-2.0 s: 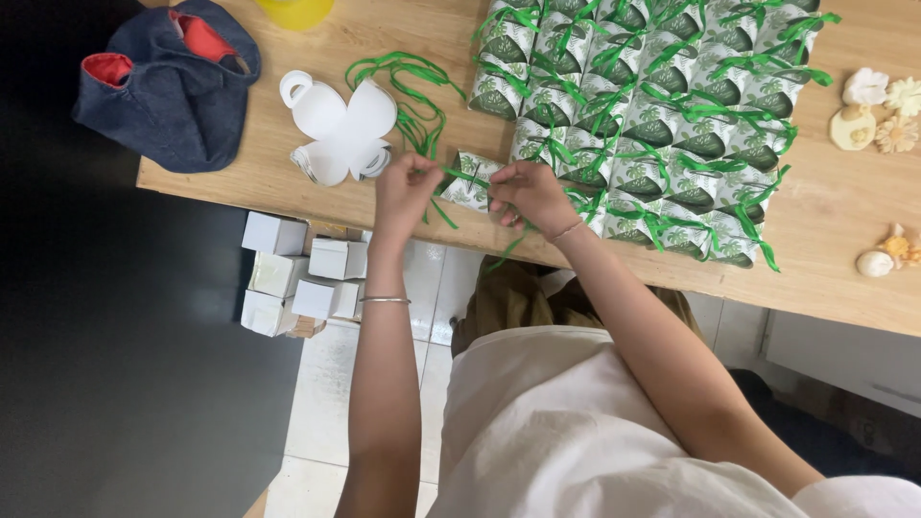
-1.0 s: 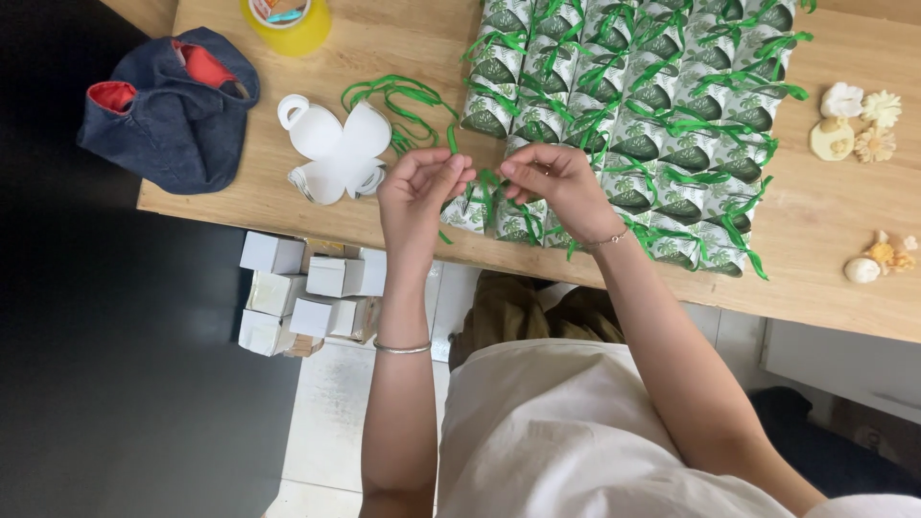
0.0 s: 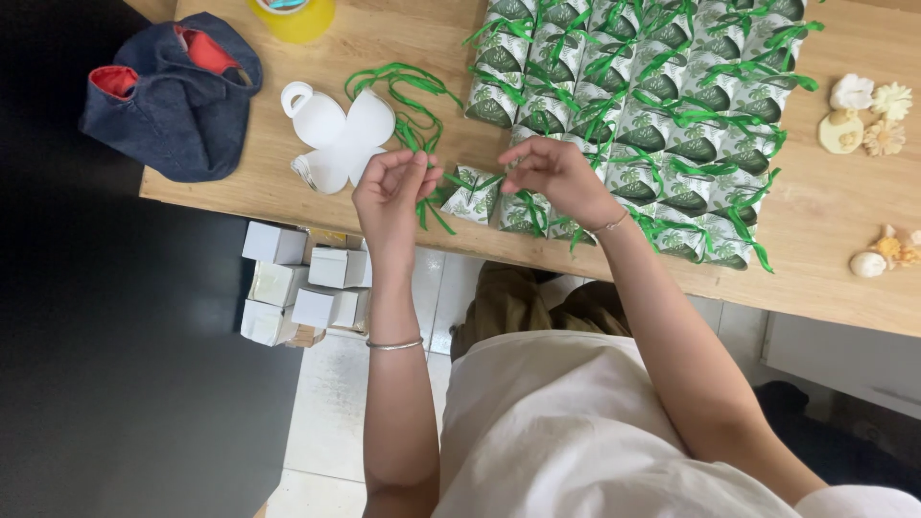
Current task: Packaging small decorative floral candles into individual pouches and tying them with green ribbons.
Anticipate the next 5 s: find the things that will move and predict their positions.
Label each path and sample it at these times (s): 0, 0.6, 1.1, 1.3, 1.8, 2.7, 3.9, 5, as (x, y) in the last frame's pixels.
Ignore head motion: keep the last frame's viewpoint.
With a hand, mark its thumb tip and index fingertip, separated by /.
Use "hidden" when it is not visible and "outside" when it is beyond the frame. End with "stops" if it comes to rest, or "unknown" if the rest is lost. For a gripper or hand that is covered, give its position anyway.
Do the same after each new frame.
green ribbon: (471, 184) (478, 170) (480, 158) (478, 171) (488, 176) (479, 175) (467, 190) (466, 205)
left hand: (419, 157)/(417, 154) (460, 163)/(459, 156) (480, 161)/(473, 154) (477, 155)/(468, 147) (489, 187)/(483, 167) (476, 181)/(478, 183) (354, 226)/(347, 229) (448, 206)/(443, 204)
right hand: (518, 175)/(506, 159) (498, 151)/(488, 159) (488, 166)/(480, 173) (488, 180)/(485, 168) (497, 184)/(494, 177) (489, 184)/(487, 175) (585, 139)/(591, 140) (481, 202)/(494, 197)

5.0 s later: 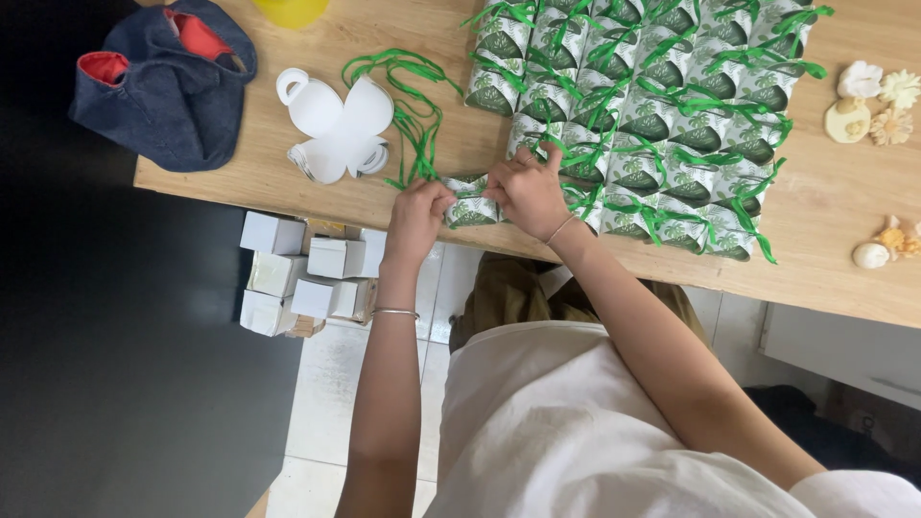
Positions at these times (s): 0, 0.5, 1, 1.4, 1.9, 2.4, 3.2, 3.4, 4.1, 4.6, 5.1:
green ribbon: (469, 197) (471, 188) (463, 177) (458, 185) (460, 193) (462, 191) (470, 187) (470, 192) (463, 196) (463, 192) (457, 192)
left hand: (451, 197)/(446, 195) (449, 191)/(458, 197) (454, 188)/(454, 177) (457, 190)/(454, 183) (462, 194)/(452, 190) (462, 194)/(453, 177) (458, 190)/(455, 189) (461, 195)/(458, 195) (456, 188)/(464, 195) (438, 193)/(435, 196) (423, 194)/(420, 198)
right hand: (484, 194)/(497, 189) (494, 189)/(491, 190) (478, 175)/(472, 169) (470, 188)/(470, 178) (470, 197)/(456, 189) (468, 181)/(462, 182) (476, 194)/(470, 173) (475, 191)/(468, 175) (475, 198)/(476, 192) (497, 197)/(498, 191) (498, 195)/(502, 189)

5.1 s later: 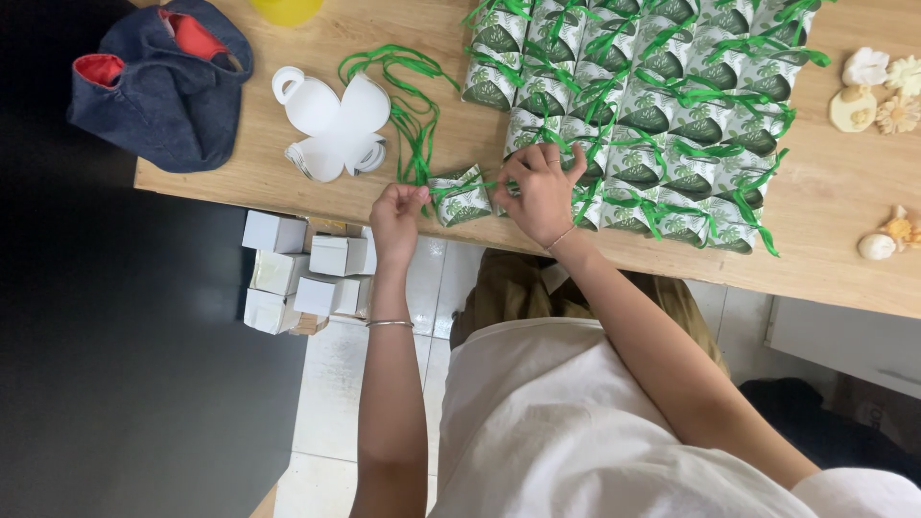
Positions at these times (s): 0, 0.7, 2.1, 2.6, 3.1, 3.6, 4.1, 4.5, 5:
green and white folded gift box: (460, 196) (472, 187) (494, 189) stops
green ribbon: (458, 187) (474, 177) (499, 183) stops
clear printed plastic pouch: hidden hidden outside outside outside outside (781, 97) (662, 119) (655, 169)
left hand: (424, 190)/(421, 193) (462, 184)/(459, 177) (900, 62)/outside outside outside unknown
right hand: (499, 190)/(504, 184) (569, 186)/(570, 182) outside outside outside outside outside (700, 143)/(715, 121) (709, 160)/(704, 154)

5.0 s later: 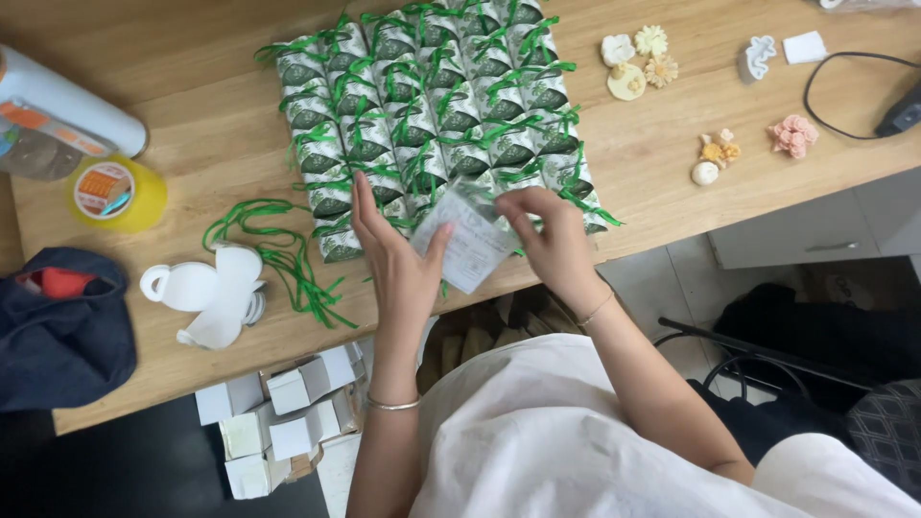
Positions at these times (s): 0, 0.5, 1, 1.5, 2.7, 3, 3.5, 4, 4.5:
clear printed plastic pouch: (465, 236) (505, 257) (510, 212) (529, 215) (483, 210) (472, 219) (464, 220) (493, 192) (492, 222)
peach daisy flower candle: (661, 69) (661, 69) (661, 69) (661, 69) (661, 69) (657, 69) (661, 92) (639, 84) (564, 137)
left hand: (448, 223)/(359, 177) (493, 227)/(488, 228) (513, 230)/(520, 216) (534, 250)/(538, 230) (499, 230)/(480, 183) (482, 244)/(468, 193) (471, 244)/(463, 194) (510, 213)/(491, 163) (513, 243)/(486, 196)
right hand: (504, 208)/(500, 203) (506, 233)/(519, 219) (533, 226)/(546, 216) (526, 236)/(529, 240) (654, 90)/(665, 75) (656, 84)/(687, 53) (649, 97)/(681, 94) (620, 100)/(667, 63) (599, 138)/(590, 101)

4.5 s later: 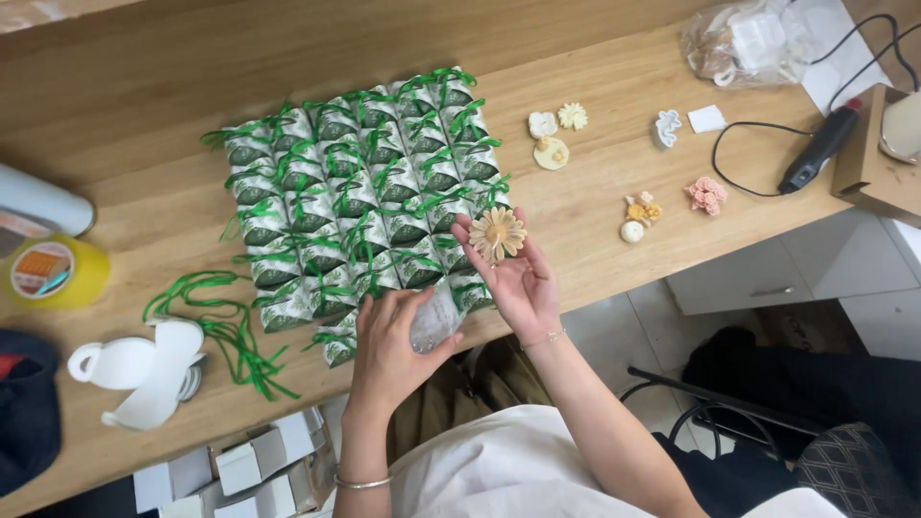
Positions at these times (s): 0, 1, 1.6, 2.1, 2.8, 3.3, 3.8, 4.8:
clear printed plastic pouch: (435, 317) (387, 347) (379, 344) (378, 331) (404, 340) (394, 342) (383, 336) (407, 353)
peach daisy flower candle: (498, 233) (442, 264) (421, 286) (420, 297) (411, 326) (404, 321) (365, 338) (412, 368)
left hand: (455, 337)/(427, 292) (413, 358)/(380, 318) (405, 356)/(370, 318) (406, 348)/(357, 287) (431, 362)/(377, 287) (383, 352)/(386, 328) (386, 339)/(382, 316) (389, 333)/(327, 291)
right hand: (528, 235)/(517, 202) (466, 256)/(463, 259) (436, 283)/(442, 264) (433, 301)/(435, 265) (427, 311)/(430, 300) (434, 294)/(413, 300) (424, 323)/(400, 326) (422, 332)/(438, 253)

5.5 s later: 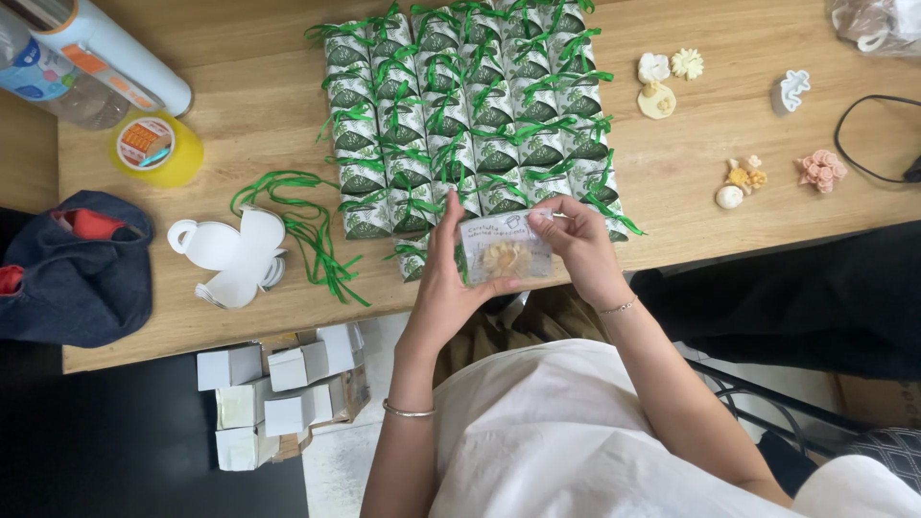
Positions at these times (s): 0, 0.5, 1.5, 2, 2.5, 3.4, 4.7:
clear printed plastic pouch: (505, 249) (515, 254) (466, 283) (483, 277) (484, 278) (424, 270) (355, 297)
peach daisy flower candle: (505, 259) (512, 264) (472, 286) (488, 278) (488, 278) (424, 269) (355, 298)
white petal-shaped box template: (233, 255) (233, 255) (233, 255) (233, 255) (222, 264) (348, 299) (347, 303)
left hand: (516, 279)/(443, 194) (514, 275)/(500, 237) (476, 287)/(456, 269) (293, 293)/(257, 271) (264, 291)/(256, 290) (376, 347)/(381, 336) (388, 333)/(378, 320)
right hand: (534, 218)/(532, 220) (546, 215)/(547, 198) (477, 296)/(477, 272) (492, 288)/(497, 264) (491, 290)/(496, 269) (427, 279)/(425, 257) (342, 280)/(348, 261)

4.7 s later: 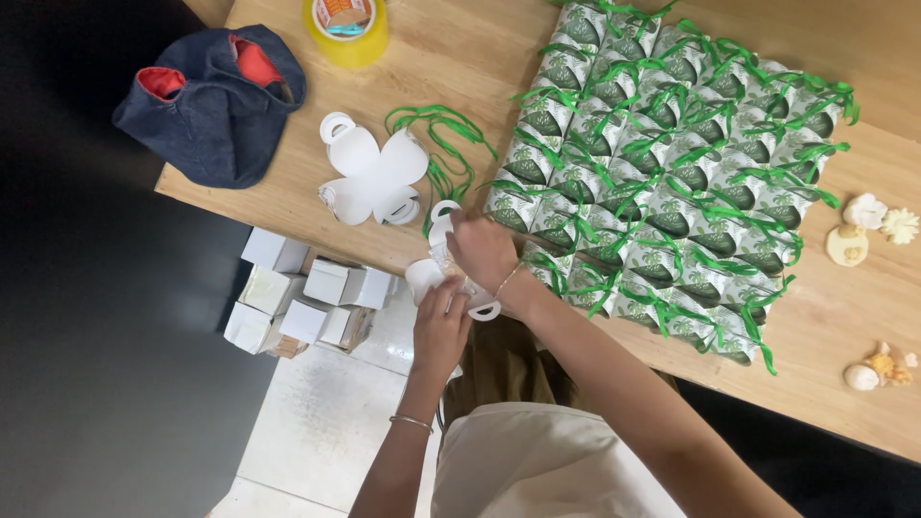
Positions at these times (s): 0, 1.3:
left hand: (466, 313)/(465, 298) (437, 290)/(403, 244)
right hand: (450, 242)/(464, 227) (468, 252)/(469, 248)

